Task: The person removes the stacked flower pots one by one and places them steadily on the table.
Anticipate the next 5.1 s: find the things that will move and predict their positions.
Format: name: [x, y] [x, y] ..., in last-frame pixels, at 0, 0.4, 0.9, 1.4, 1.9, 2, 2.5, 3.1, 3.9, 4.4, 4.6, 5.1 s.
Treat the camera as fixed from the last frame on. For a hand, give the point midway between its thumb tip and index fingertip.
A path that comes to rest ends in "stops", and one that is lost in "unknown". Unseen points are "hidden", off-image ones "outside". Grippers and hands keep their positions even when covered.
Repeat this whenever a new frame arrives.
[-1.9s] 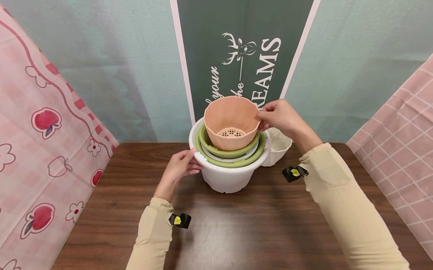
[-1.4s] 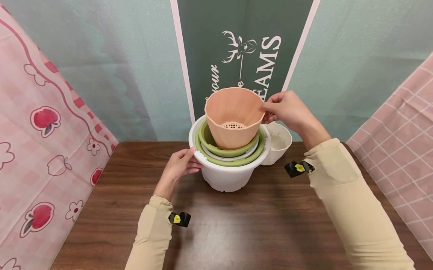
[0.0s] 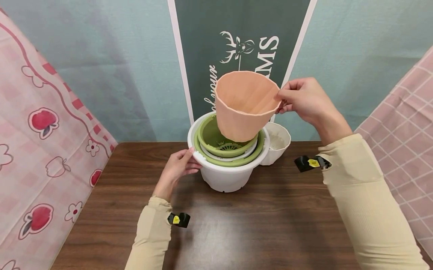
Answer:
peach ribbed flower pot: [247, 106] [255, 104] [270, 105] [283, 105] [294, 108] [295, 110] [300, 116] [317, 122] [326, 134] [321, 142] [318, 145] [314, 150]
right hand: [281, 96] [291, 94] [307, 95] [320, 97] [330, 100] [331, 101] [338, 108] [355, 118] [364, 133] [356, 143] [353, 146] [346, 153]

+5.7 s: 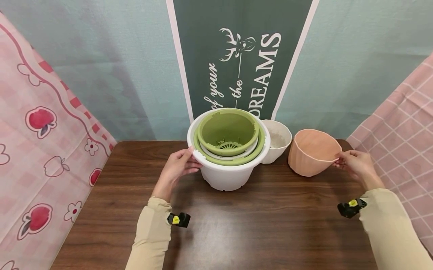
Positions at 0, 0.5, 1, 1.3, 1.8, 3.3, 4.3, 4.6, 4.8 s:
peach ribbed flower pot: [314, 152] [313, 150] [311, 154] [310, 158] [307, 155] [300, 144] stops
right hand: [344, 155] [342, 154] [340, 154] [340, 154] [338, 153] [333, 145] [324, 139] [318, 136] [315, 135]

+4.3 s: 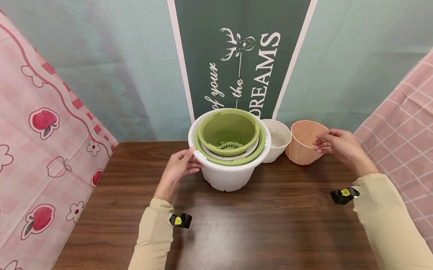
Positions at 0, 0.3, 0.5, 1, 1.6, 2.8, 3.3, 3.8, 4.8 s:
right hand: [324, 135] [319, 133] [315, 132] [307, 131] [297, 130] [281, 128] [269, 127] [263, 128] [260, 133]

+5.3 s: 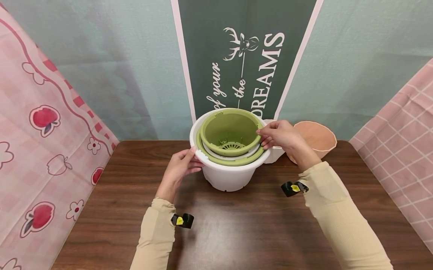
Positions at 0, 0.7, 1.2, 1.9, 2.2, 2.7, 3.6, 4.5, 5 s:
right hand: [263, 134] [263, 132] [263, 132] [263, 132] [263, 131] [263, 131] [263, 128] [264, 126] [265, 123]

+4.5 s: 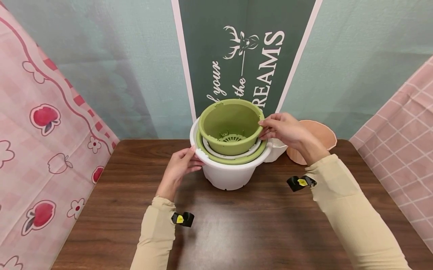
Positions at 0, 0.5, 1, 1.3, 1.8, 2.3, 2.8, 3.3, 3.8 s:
small green flower pot: [231, 127] [232, 125] [232, 121] [232, 121] [232, 119] [232, 117] [233, 113] [238, 109] [242, 106]
right hand: [264, 125] [265, 121] [267, 116] [267, 115] [267, 113] [269, 109] [272, 106] [276, 101] [283, 98]

